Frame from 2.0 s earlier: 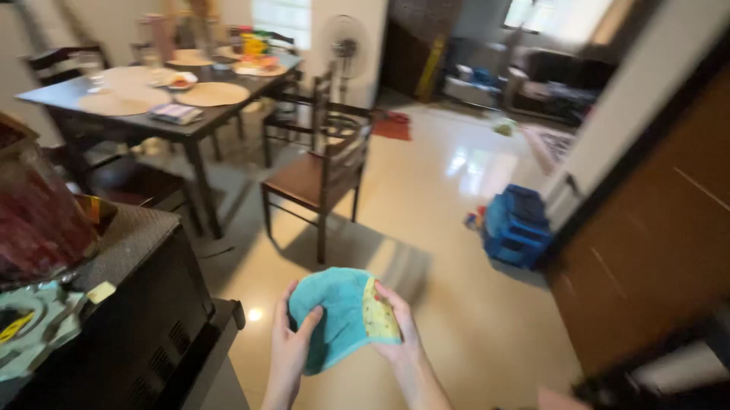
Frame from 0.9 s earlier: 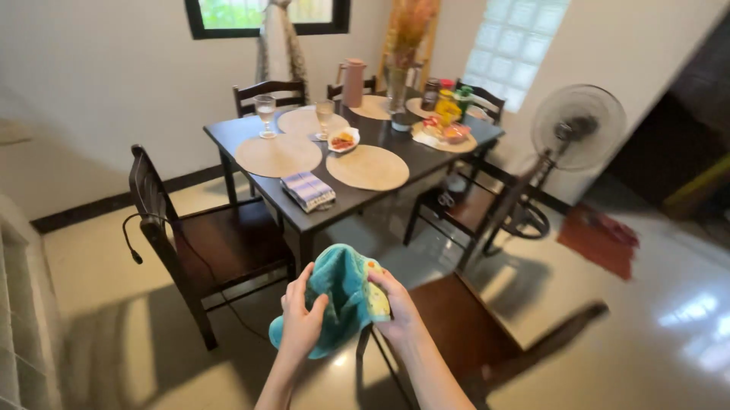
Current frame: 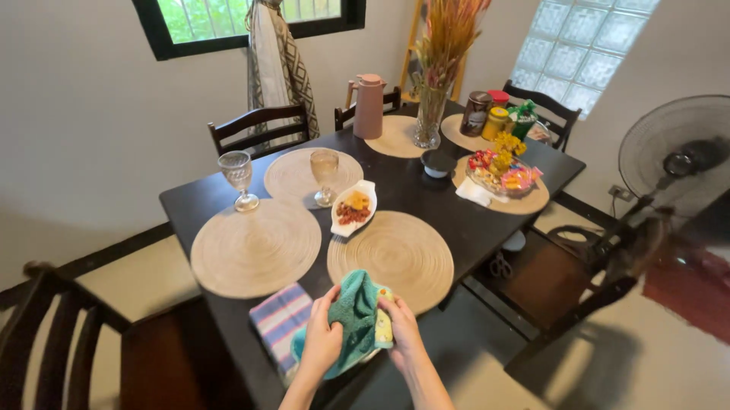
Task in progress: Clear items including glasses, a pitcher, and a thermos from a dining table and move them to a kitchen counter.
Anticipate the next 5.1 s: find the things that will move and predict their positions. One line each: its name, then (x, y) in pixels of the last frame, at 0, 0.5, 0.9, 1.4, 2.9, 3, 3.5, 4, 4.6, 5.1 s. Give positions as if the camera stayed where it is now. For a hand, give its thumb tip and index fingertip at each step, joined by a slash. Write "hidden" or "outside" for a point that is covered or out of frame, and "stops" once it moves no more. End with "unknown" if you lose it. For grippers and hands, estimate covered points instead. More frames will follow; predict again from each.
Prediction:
teal and yellow cloth: (354, 321) (356, 306) (366, 300) hidden hidden hidden hidden hidden hidden hidden
textured glass goblet: (237, 175) (237, 175) (237, 175) (237, 175) (299, 189) (303, 187) (323, 203) (310, 231) outside outside
left hand: (332, 326)/(337, 286) (340, 314)/(343, 293) (355, 306)/(346, 299) (349, 303)/(343, 292) (309, 216)/(272, 209) (312, 216)/(275, 208) (332, 232)/(295, 222) (309, 252)/(249, 251) outside outside
right hand: (383, 298)/(379, 293) (367, 296)/(367, 289) (387, 296)/(384, 272) (343, 221)/(358, 201) (331, 211)/(356, 194) (334, 231)/(351, 215) (312, 243)/(314, 210) (285, 274)/(274, 232) outside outside

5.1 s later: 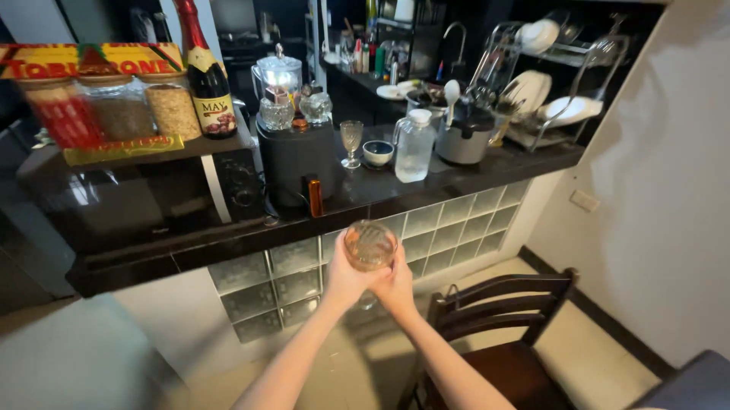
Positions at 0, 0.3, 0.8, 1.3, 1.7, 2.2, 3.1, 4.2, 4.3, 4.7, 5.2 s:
textured glass goblet: (370, 249) (359, 195) (371, 142) (373, 140) (368, 142) (369, 160) (368, 171) (334, 137) (333, 136) (337, 127) (353, 110)
textured glass goblet: (351, 139) (351, 139) (351, 139) (351, 139) (351, 139) (351, 139) (351, 139) (357, 127) (358, 127) (364, 119) (381, 107)
blue and white bowl: (378, 151) (378, 151) (378, 151) (378, 151) (378, 151) (395, 141) (388, 121) stops
left hand: (389, 272)/(353, 230) (374, 213)/(347, 181) (383, 155)/(362, 137) (385, 151)/(362, 139) (382, 144)/(354, 135) (383, 191)/(373, 175) (380, 204)/(370, 187) (343, 160)/(339, 153) (342, 160)/(338, 153) (348, 156)/(344, 146) (400, 118)/(402, 116)
right hand: (360, 270)/(388, 233) (349, 214)/(375, 186) (366, 159)/(381, 139) (369, 155)/(380, 140) (374, 173)/(379, 159) (386, 176)/(403, 166) (376, 168)/(379, 162) (357, 153)/(360, 150) (359, 152)/(360, 153) (362, 156)/(368, 145) (375, 164)/(376, 155)

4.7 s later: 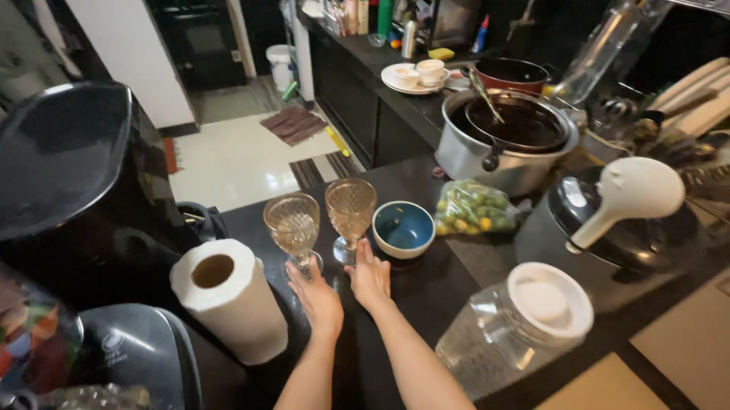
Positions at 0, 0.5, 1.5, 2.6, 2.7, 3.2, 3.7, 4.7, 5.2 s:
textured glass goblet: (293, 227) (313, 248) (313, 248) (313, 248) (313, 248) (313, 248) (313, 248) hidden hidden
textured glass goblet: (350, 210) (386, 229) (386, 229) (386, 229) (386, 229) (386, 229) (386, 229) hidden hidden
clear pitcher with white lid: (513, 333) (513, 333) (491, 319) (429, 152) (420, 162) (410, 174) (412, 177) hidden hidden
left hand: (322, 280)/(313, 260) (439, 265)/(442, 255) (498, 238)/(466, 253) (413, 91)/(396, 113) (402, 110)/(388, 129) (393, 127)/(382, 147) (394, 131)/(381, 142) outside unknown
right hand: (350, 269)/(362, 242) (376, 339)/(378, 307) (495, 288)/(507, 219) (421, 124)/(428, 78) (411, 136)/(415, 91) (402, 154)/(404, 114) (403, 163)/(410, 115) unknown

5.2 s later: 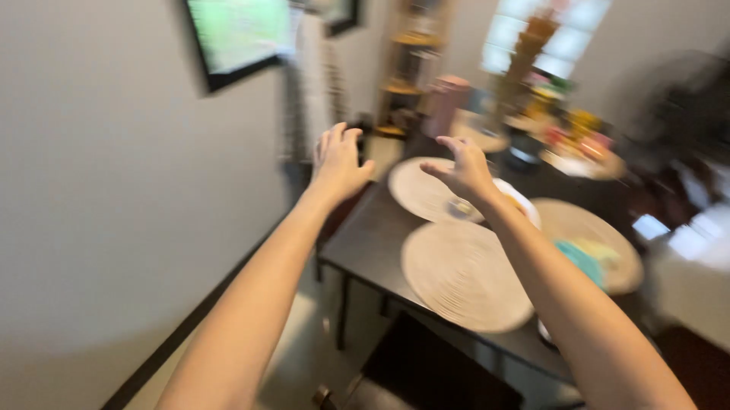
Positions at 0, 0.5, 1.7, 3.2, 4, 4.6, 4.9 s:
textured glass goblet: (462, 194) (462, 194) (462, 194) (489, 168) outside hidden hidden
left hand: (371, 164)/(357, 130) (493, 202)/(494, 175) (461, 236)/(468, 217) (492, 227)/(507, 198) outside unknown
right hand: (424, 168)/(442, 141) (517, 202)/(541, 185) (475, 233)/(494, 227) (488, 208)/(528, 210) outside unknown

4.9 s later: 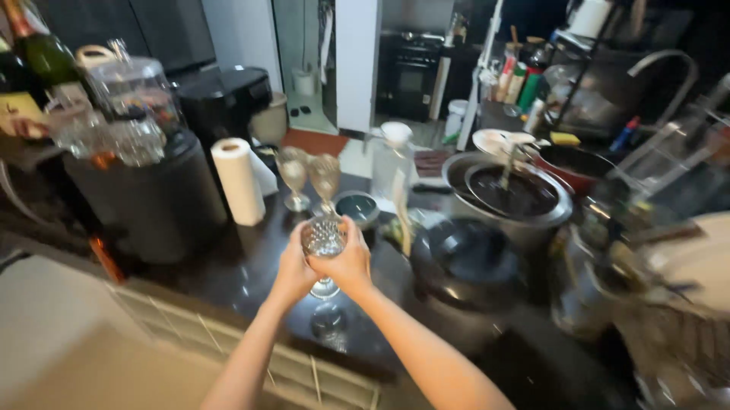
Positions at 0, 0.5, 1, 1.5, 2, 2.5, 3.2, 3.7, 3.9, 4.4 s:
textured glass goblet: (324, 241) (315, 211) (319, 203) (262, 209) hidden hidden hidden hidden hidden hidden
left hand: (336, 261)/(307, 218) (324, 231)/(302, 201) (322, 225)/(301, 196) (123, 349)/(59, 351) outside unknown
right hand: (308, 253)/(342, 212) (304, 225)/(331, 195) (307, 221)/(342, 193) (143, 309)/(152, 276) outside unknown

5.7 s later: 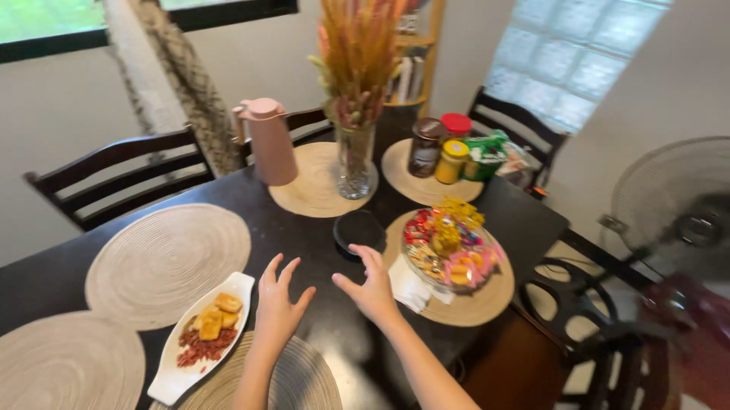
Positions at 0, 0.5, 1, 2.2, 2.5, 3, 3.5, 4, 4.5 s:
pink thermos jug: (270, 142) (270, 142) (270, 142) (286, 145) (295, 151) (300, 188) (305, 198) (310, 211) (291, 227)
left hand: (313, 290)/(296, 259) (326, 253)/(304, 229) (321, 210)/(303, 187) (289, 141)/(278, 121) (300, 147)/(292, 131) (317, 180)/(312, 167) (297, 202)/(283, 165) (288, 204)/(277, 163) (292, 216)/(258, 214)
right hand: (337, 277)/(353, 246) (336, 237)/(341, 209) (323, 201)/(326, 176) (289, 128)/(297, 119) (299, 135)/(306, 134) (311, 172)/(316, 172) (296, 182)/(311, 151) (316, 198)/(303, 160) (313, 209)/(313, 181)

